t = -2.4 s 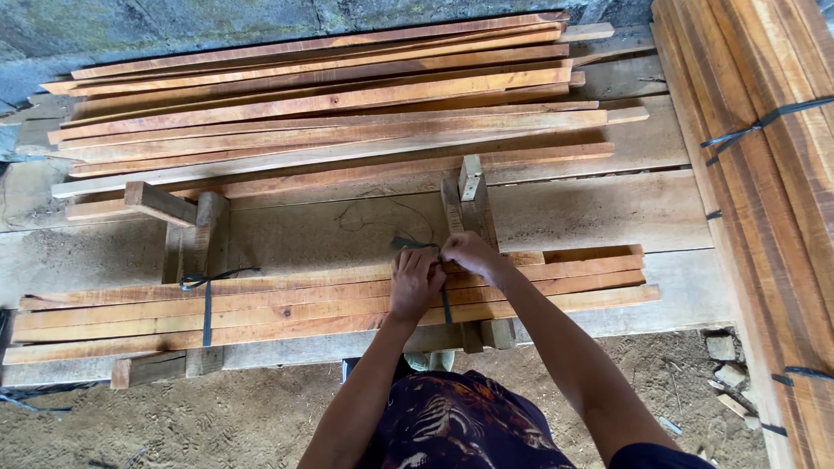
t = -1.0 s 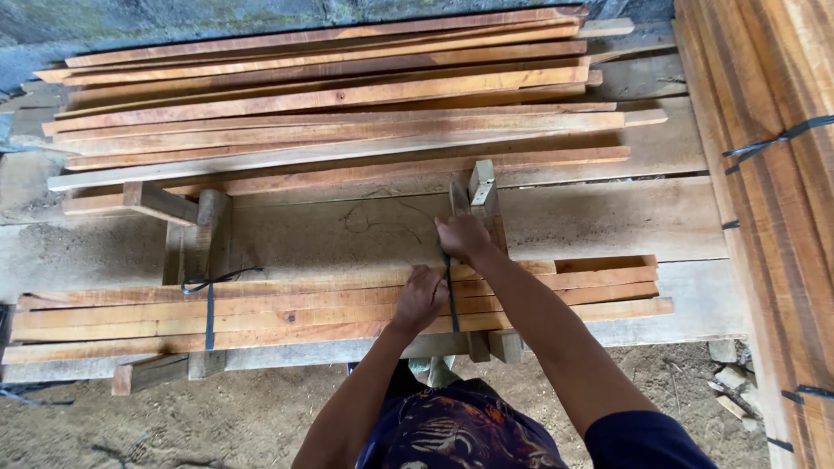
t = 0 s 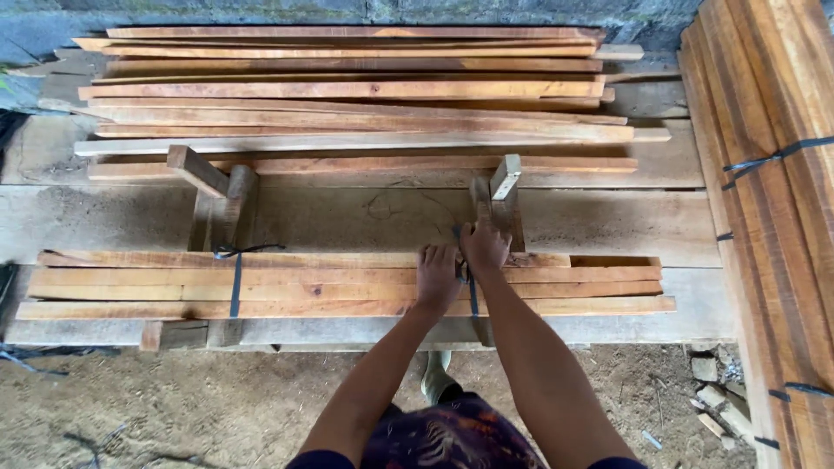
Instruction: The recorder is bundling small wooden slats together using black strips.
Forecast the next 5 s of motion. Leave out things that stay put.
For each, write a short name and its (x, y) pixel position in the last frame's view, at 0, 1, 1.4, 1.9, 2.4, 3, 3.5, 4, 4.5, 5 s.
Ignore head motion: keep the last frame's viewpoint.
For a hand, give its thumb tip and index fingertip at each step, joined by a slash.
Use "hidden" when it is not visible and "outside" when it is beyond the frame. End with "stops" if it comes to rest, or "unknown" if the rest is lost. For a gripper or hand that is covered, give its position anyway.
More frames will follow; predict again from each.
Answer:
tied bundle of wooden slats: (349, 285) (372, 263) (368, 264) (377, 230) (381, 219) (376, 227) stops
black tying strip: (469, 278) (466, 246) (466, 246) (481, 202) (479, 212) (477, 228) (472, 229) (475, 228) stops
left hand: (457, 264)/(458, 254) (295, 311)/(278, 255) (267, 290)/(280, 252) (272, 253)/(293, 212) (275, 237)/(273, 200) (337, 245)/(315, 219) (336, 244)/(310, 218) (281, 240)/(257, 215) (272, 240)/(240, 218) (288, 246)/(267, 214)
right hand: (470, 222)/(472, 239) (429, 305)/(448, 259) (449, 293)/(442, 250) (467, 246)/(463, 223) (460, 236)/(469, 201) (366, 245)/(400, 219) (361, 241)/(399, 220) (405, 241)/(439, 223) (416, 241)/(447, 220) (401, 247)/(425, 222)

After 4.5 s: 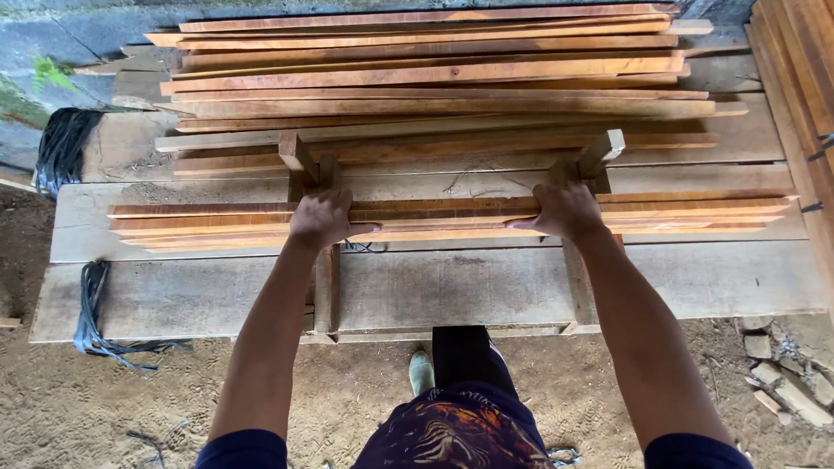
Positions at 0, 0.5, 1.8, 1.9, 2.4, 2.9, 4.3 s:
black tying strip: (596, 208) (595, 207) hidden hidden (571, 213) (563, 210) hidden
left hand: (374, 230)/(343, 209) (388, 235)/(368, 204) (493, 235)/(488, 204) (492, 233)/(487, 203) (492, 231)/(485, 199) (547, 236)/(539, 196) (567, 226)/(571, 192)
right hand: (515, 227)/(542, 205) (501, 233)/(520, 207) (542, 229)/(527, 198) (554, 227)/(542, 199) (679, 228)/(675, 198) (675, 225)/(663, 191) (652, 222)/(660, 193)

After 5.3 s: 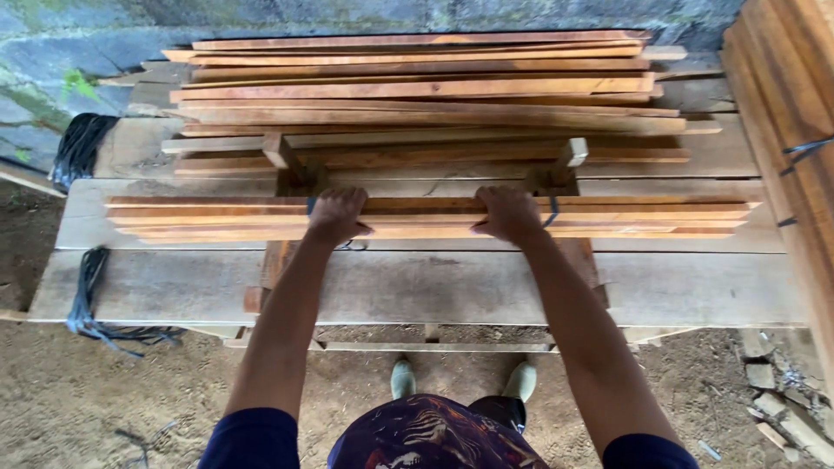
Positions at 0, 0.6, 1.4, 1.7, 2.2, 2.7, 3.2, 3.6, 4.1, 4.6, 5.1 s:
tied bundle of wooden slats: (433, 218) (424, 220) (413, 220) (431, 220) (430, 220) (412, 221) (415, 211) (421, 217) (420, 213) (404, 212) (396, 220)
black tying strip: (553, 210) (551, 212) (553, 209) (552, 209) (533, 208) (510, 212) (487, 198) (488, 204) (485, 200) (470, 201) (501, 213)
left hand: (366, 234)/(361, 201) (388, 225)/(361, 205) (388, 229)/(368, 204) (324, 232)/(311, 203) (252, 237)/(228, 204) (214, 221)/(202, 209) (125, 203)/(164, 207) (149, 203)/(173, 210) (148, 205)/(167, 211) (141, 186)/(155, 191) (231, 199)/(222, 206)
right hand: (476, 230)/(481, 198) (459, 220)/(488, 206) (452, 227)/(477, 206) (389, 232)/(416, 208) (331, 236)/(355, 210) (331, 236)/(348, 206) (242, 233)/(258, 196) (196, 235)/(220, 197) (209, 233)/(219, 201) (213, 229)/(220, 193) (283, 236)/(292, 203)

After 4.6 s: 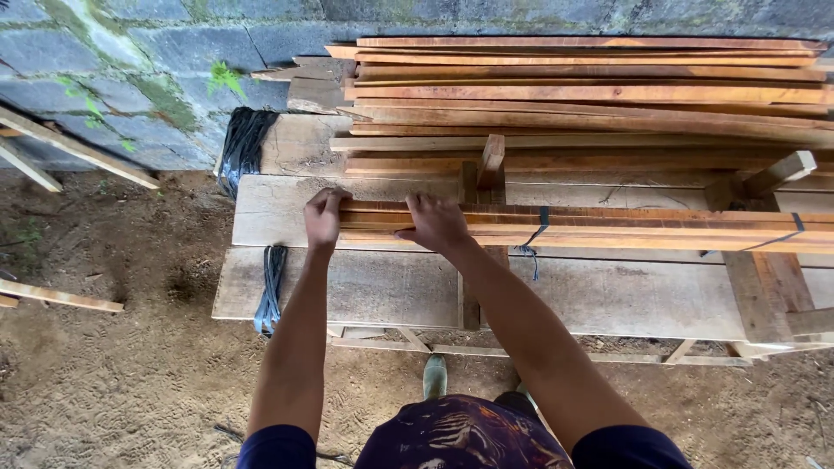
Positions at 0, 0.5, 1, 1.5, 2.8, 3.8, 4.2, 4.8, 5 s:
tied bundle of wooden slats: (652, 229) (636, 237) (633, 234) (619, 227) (611, 250) (609, 231) (612, 230) (613, 234) (600, 237)
black tying strip: (798, 225) (811, 238) (808, 233) (787, 224) (779, 256) (765, 235) stops
left hand: (342, 192)/(354, 197) (451, 209)/(431, 215) (555, 243)/(536, 212) (574, 243)/(571, 208) (552, 262)/(542, 237) (561, 241)/(544, 211) (597, 239)/(595, 210) (565, 268)/(548, 215) (520, 263)/(547, 220)
right hand: (402, 238)/(413, 200) (478, 246)/(489, 213) (632, 248)/(647, 217) (664, 243)/(697, 216) (657, 265)/(688, 243) (650, 242)/(661, 213) (604, 236)/(603, 209) (659, 269)/(681, 219) (671, 265)/(677, 220)

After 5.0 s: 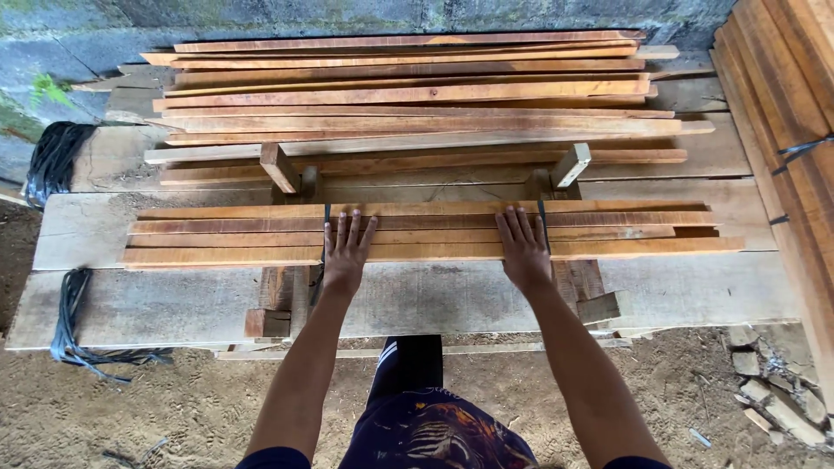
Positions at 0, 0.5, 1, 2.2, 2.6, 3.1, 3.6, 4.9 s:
tied bundle of wooden slats: (433, 232) (431, 223) (434, 196) (436, 189) (433, 194) (435, 193) (437, 192) (440, 243)
black tying strip: (543, 228) (544, 209) (587, 187) (567, 172) (570, 175) (566, 175) (568, 173) (585, 229)
left hand: (361, 262)/(375, 218) (353, 248)/(374, 207) (346, 183)/(349, 173) (417, 203)/(396, 174) (414, 209)/(391, 174) (413, 207)/(391, 174) (413, 210)/(395, 175) (392, 262)/(376, 231)
right hand: (507, 256)/(499, 212) (511, 245)/(497, 204) (522, 199)/(521, 172) (467, 200)/(483, 170) (469, 208)/(482, 177) (469, 204)/(487, 178) (466, 206)/(479, 179) (509, 259)/(516, 239)

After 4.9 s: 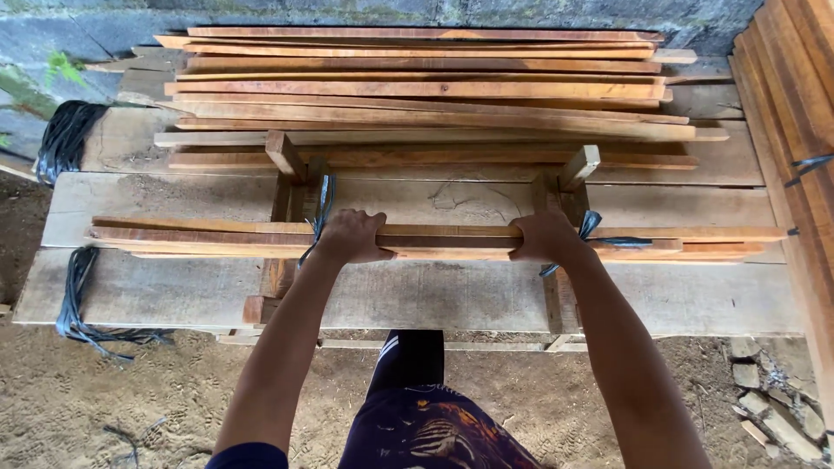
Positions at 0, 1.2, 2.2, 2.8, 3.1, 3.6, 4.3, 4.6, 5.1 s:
tied bundle of wooden slats: (440, 241) (432, 235) (434, 224) (432, 216) (434, 218) (433, 217) (439, 214) stops
black tying strip: (586, 232) (552, 209) stops
left hand: (393, 258)/(377, 226) (393, 240)/(377, 206) (393, 228)/(378, 197) (392, 221)/(379, 188) (386, 197)/(382, 193) (403, 183)/(384, 198) (406, 176)/(385, 193) (395, 176)/(392, 182) (420, 244)/(423, 226)
right hand: (509, 259)/(516, 240) (493, 238)/(512, 208) (488, 223)/(509, 191) (484, 218)/(508, 184) (488, 212)/(509, 192) (478, 181)/(500, 202) (465, 175)/(486, 202) (465, 179)/(484, 201) (452, 185)/(470, 194)

